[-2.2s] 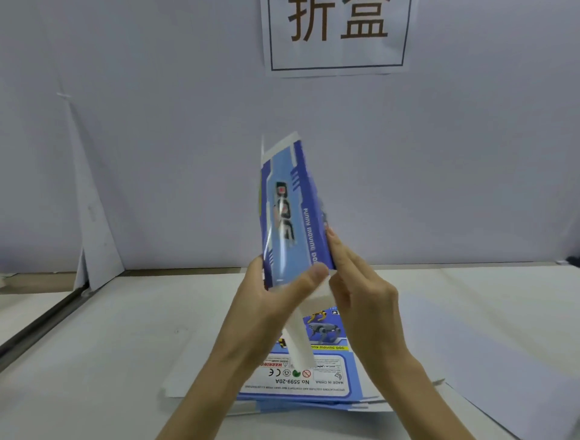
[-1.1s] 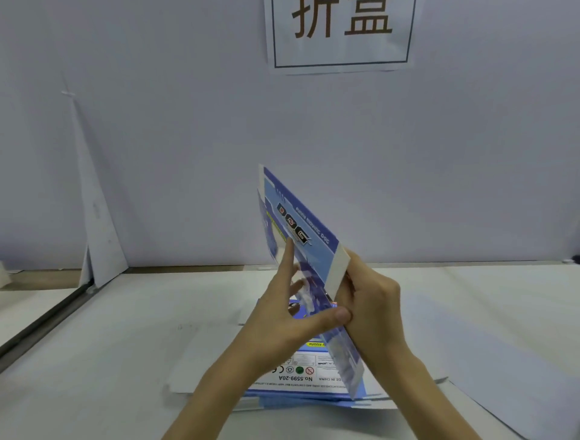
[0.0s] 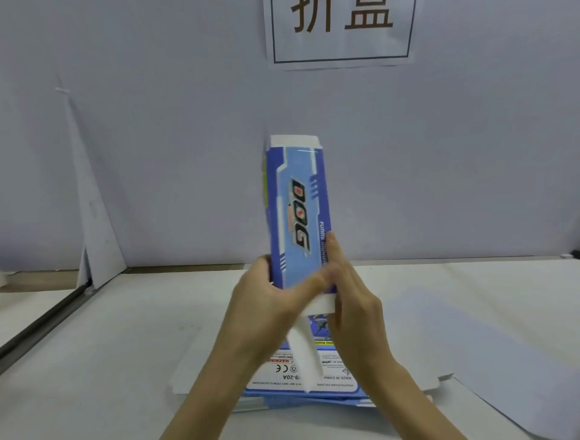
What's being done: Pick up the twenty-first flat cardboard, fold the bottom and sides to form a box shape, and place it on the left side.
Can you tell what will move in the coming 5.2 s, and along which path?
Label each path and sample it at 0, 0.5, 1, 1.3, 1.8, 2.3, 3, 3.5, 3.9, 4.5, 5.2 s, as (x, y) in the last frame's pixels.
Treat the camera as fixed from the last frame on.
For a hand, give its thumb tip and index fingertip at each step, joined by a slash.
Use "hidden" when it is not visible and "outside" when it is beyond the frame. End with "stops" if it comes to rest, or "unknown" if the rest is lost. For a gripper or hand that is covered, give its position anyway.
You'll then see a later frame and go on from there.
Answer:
blue robot dog cardboard box: (297, 227) (313, 245) (308, 266) (306, 264) (305, 260) (335, 241) (340, 243) (320, 261) (319, 247) (313, 270) (316, 286)
left hand: (346, 278)/(305, 254) (279, 284)/(282, 260) (270, 263)/(261, 248) (265, 261)/(255, 244) (268, 257)/(253, 240) (314, 316)/(276, 224) (315, 313)/(284, 232) (292, 319)/(281, 242) (294, 292)/(258, 207) (306, 266)/(294, 249) (277, 262)/(278, 264)
right hand: (305, 289)/(323, 234) (344, 252)/(339, 267) (349, 254)/(349, 262) (344, 255)/(345, 254) (348, 251)/(350, 251) (426, 201)/(348, 214) (396, 216)/(347, 218) (351, 253)/(340, 256) (372, 262)/(364, 282) (361, 263)/(363, 290) (338, 260)/(347, 232)

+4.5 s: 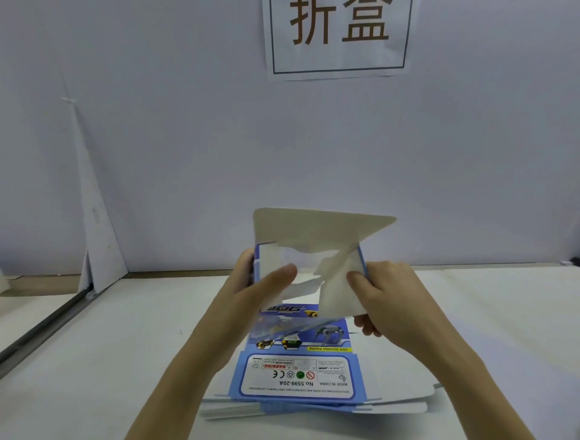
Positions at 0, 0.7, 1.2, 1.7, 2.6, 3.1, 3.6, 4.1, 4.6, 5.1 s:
blue robot dog cardboard box: (308, 277) (312, 292) (305, 251) (303, 287) (275, 277) (256, 279) (252, 293) (248, 282) (259, 289) (256, 293)
left hand: (301, 272)/(290, 256) (273, 268)/(275, 270) (325, 315)/(249, 193) (335, 308)/(305, 220) (324, 328)/(283, 214) (326, 310)/(274, 213) (332, 318)/(289, 229) (320, 303)/(263, 216) (328, 338)/(297, 221) (328, 332)/(293, 229)
right hand: (356, 270)/(358, 296) (332, 267)/(343, 239) (355, 234)/(349, 260) (325, 294)/(305, 289) (407, 221)/(372, 215) (333, 251)/(323, 220) (335, 253)/(321, 232) (300, 286)/(303, 230) (320, 266)/(319, 208) (312, 274)/(314, 211)

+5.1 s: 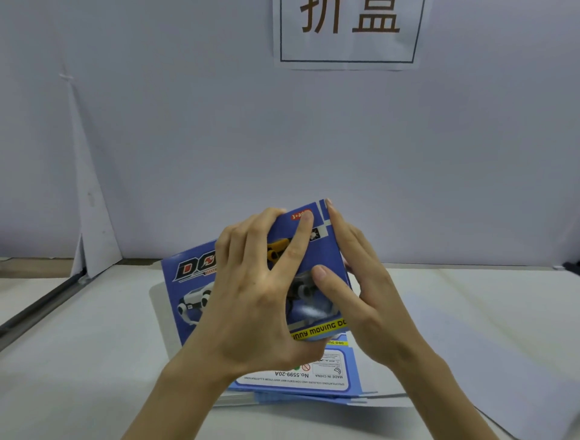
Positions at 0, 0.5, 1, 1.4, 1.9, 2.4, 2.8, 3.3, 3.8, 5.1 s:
blue robot dog cardboard box: (258, 281) (278, 283) (274, 284) (277, 274) (312, 256) (299, 258) (317, 254) (310, 287) (297, 265) (323, 300)
left hand: (330, 324)/(298, 219) (355, 336)/(294, 208) (357, 339)/(297, 212) (344, 325)/(290, 195) (338, 319)/(267, 199) (326, 313)/(285, 196) (289, 274)/(272, 224) (281, 272)/(285, 281) (294, 265)/(239, 223) (305, 334)/(293, 270)
right hand: (316, 264)/(322, 201) (339, 260)/(328, 202) (337, 273)/(313, 203) (334, 275)/(317, 207) (346, 263)/(344, 196) (305, 271)/(339, 199) (337, 267)/(355, 241) (334, 271)/(335, 277) (328, 293)/(318, 267) (406, 241)/(384, 220)

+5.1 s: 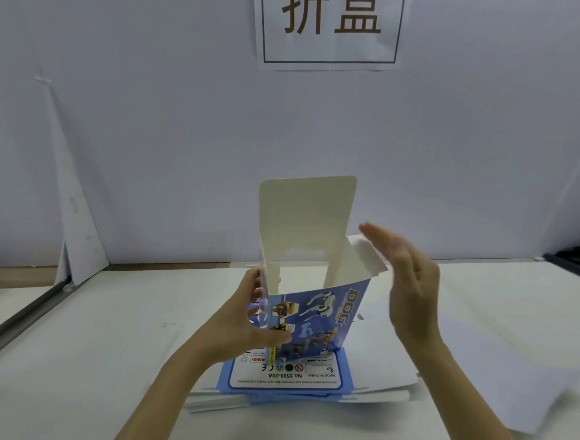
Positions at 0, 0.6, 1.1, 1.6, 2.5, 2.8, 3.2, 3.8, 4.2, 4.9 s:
blue robot dog cardboard box: (310, 299) (303, 304) (302, 306) (309, 308) (308, 304) (281, 253) (271, 221) (286, 227) (210, 261) outside
left hand: (293, 334)/(280, 271) (258, 302)/(253, 266) (303, 324)/(274, 278) (297, 349)/(282, 314) (299, 354)/(291, 324) (267, 277)/(258, 249) (256, 238)/(273, 255) (267, 244)/(276, 248) (196, 280)/(197, 277) (214, 284)/(223, 283)
right hand: (388, 239)/(367, 220) (362, 261)/(345, 241) (354, 252)/(353, 233) (310, 238)/(307, 244) (309, 203)/(305, 183) (366, 199)/(359, 171) (320, 239)/(317, 199) (312, 251)/(326, 199) (296, 270)/(267, 274) (253, 335)/(244, 329)

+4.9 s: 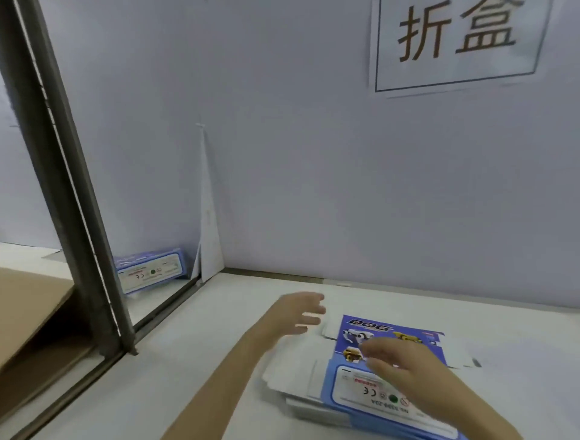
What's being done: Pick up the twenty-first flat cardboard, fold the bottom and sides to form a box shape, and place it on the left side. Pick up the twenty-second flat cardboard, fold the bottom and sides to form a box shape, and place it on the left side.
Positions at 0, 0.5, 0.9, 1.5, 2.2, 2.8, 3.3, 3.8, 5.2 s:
blue robot dog cardboard box: (381, 367) (381, 367) (394, 385) (371, 288) (400, 272) (419, 283) (418, 283) (420, 286) (445, 268)
left hand: (319, 299)/(325, 299) (383, 438)/(397, 381) (358, 419)/(386, 385) (358, 284)/(351, 279) (366, 253)/(348, 217) (394, 295)/(363, 269) (365, 279)/(357, 261) (373, 270)/(349, 242) (392, 343)/(376, 251)
right hand: (360, 357)/(352, 349) (395, 416)/(380, 393) (412, 365)/(398, 361) (533, 257)/(541, 213) (453, 282)/(437, 265) (453, 294)/(442, 295) (474, 275)/(454, 269) (479, 273)/(458, 269) (571, 255)/(457, 256)

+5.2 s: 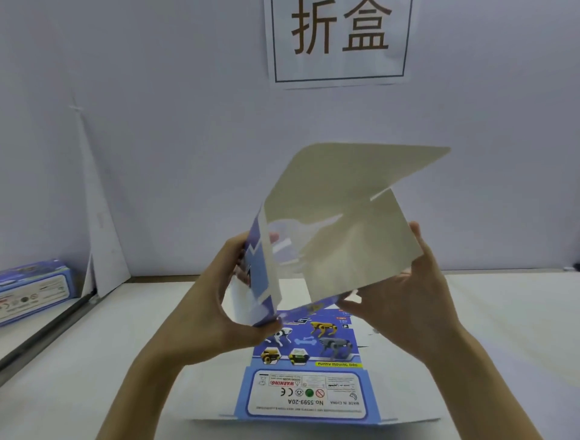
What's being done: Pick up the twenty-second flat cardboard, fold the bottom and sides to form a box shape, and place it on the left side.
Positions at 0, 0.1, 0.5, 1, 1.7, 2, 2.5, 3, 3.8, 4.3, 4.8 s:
blue robot dog cardboard box: (326, 249) (327, 254) (326, 262) (325, 267) (315, 261) (334, 265) (307, 270) (302, 289) (303, 235) (287, 255) (300, 254)
left hand: (282, 330)/(267, 240) (285, 334)/(269, 240) (285, 335)/(271, 238) (299, 333)/(294, 244) (295, 329)/(278, 232) (295, 296)/(287, 218) (276, 254)/(278, 260) (249, 251)/(247, 273) (333, 332)/(254, 197) (315, 290)/(267, 205) (307, 336)/(251, 195)
right hand: (410, 226)/(335, 237) (419, 228)/(339, 228) (410, 243)/(349, 235) (391, 248)/(370, 223) (369, 249)/(361, 274) (390, 243)/(405, 275) (360, 252)/(370, 286) (320, 282)/(333, 265) (346, 265)/(337, 277) (406, 212)/(392, 218) (370, 242)/(350, 244)

